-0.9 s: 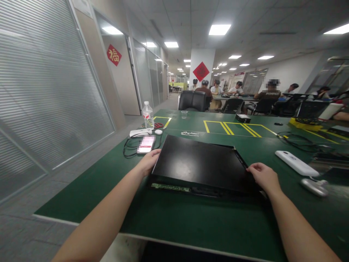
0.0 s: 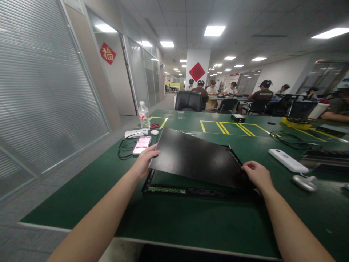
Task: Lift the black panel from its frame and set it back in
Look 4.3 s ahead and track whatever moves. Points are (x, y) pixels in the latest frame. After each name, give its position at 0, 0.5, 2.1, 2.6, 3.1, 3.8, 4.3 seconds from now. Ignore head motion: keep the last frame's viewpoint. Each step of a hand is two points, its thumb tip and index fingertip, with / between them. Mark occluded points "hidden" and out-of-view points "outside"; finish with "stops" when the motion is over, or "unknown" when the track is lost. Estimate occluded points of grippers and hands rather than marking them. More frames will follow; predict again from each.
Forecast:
flat black panel: (195, 156) (197, 152) (236, 148) (252, 151) (268, 154) (267, 153) (270, 155)
left hand: (161, 152)/(165, 144) (161, 156)/(165, 142) (161, 157)/(162, 154) (161, 160)/(163, 158) (162, 162)/(164, 160) (163, 164)/(165, 162) (163, 164)/(166, 163)
right hand: (243, 167)/(243, 168) (245, 165)/(244, 165) (268, 160)/(267, 154) unknown

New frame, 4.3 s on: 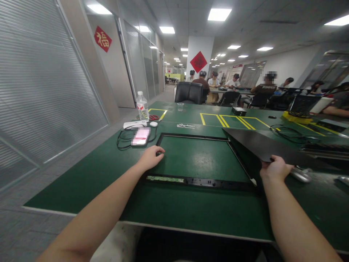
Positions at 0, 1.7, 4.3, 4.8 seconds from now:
flat black panel: (268, 147) (252, 140) (191, 149) (193, 151)
left hand: (162, 155)/(165, 154) (161, 151)/(164, 148) (152, 140)/(153, 134) (153, 145)/(152, 139)
right hand: (269, 157)/(287, 156) (269, 153)/(276, 146) (246, 152)/(244, 153) (247, 152)/(246, 153)

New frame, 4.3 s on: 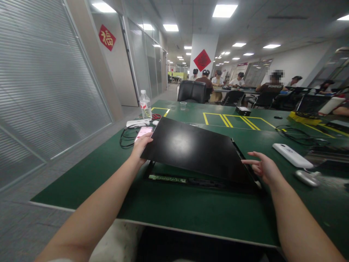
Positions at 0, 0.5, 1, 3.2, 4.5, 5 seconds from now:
flat black panel: (194, 149) (195, 151) (196, 152) (198, 155) stops
left hand: (154, 139)/(156, 132) (155, 144)/(154, 138) (159, 146)/(156, 140) (164, 152)/(160, 146) (166, 154)/(161, 147) (165, 148)/(161, 145)

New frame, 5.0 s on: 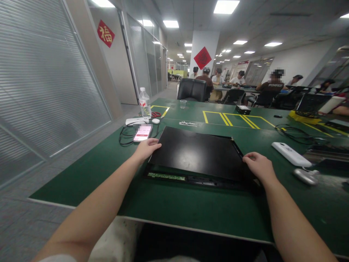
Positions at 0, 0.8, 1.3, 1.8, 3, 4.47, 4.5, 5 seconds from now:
left hand: (164, 146)/(160, 143) (161, 151)/(159, 153) (160, 151)/(160, 151) (159, 151)/(160, 152) (156, 151)/(152, 155) (159, 142)/(153, 144) stops

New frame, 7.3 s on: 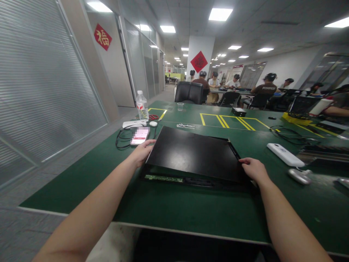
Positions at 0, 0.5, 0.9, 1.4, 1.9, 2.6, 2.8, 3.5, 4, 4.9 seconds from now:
flat black panel: (195, 153) (195, 152) (195, 152) (195, 151) (195, 151) (195, 147) (199, 145) (217, 145) (258, 141) (270, 147)
left hand: (161, 146)/(158, 141) (161, 147)/(158, 142) (161, 146)/(158, 142) (159, 144)/(158, 140) (162, 147)/(158, 139) (162, 146)/(157, 136) (159, 144)/(156, 135) (160, 142)/(159, 144) (153, 153)/(155, 149) (152, 154)/(157, 152)
right hand: (244, 165)/(238, 162) (244, 165)/(238, 162) (244, 165)/(238, 162) (244, 166)/(238, 163) (244, 165)/(238, 163) (241, 158)/(240, 159) (246, 155)/(246, 154) (261, 154)/(257, 149) (270, 154)/(282, 155) (269, 156)/(286, 157)

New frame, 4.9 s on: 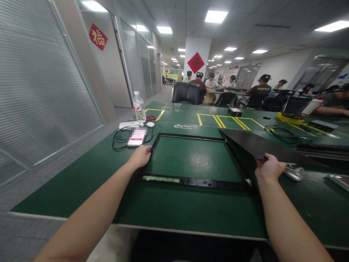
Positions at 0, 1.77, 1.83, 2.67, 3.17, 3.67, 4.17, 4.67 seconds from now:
flat black panel: (264, 146) hidden (230, 135) (195, 142) (187, 145) stops
left hand: (149, 155)/(154, 153) (153, 145)/(155, 147) (153, 142)/(155, 144) (146, 141)/(150, 136) (144, 141)/(151, 133) (143, 145)/(153, 131) (144, 144)/(152, 131) (146, 146)/(154, 133)

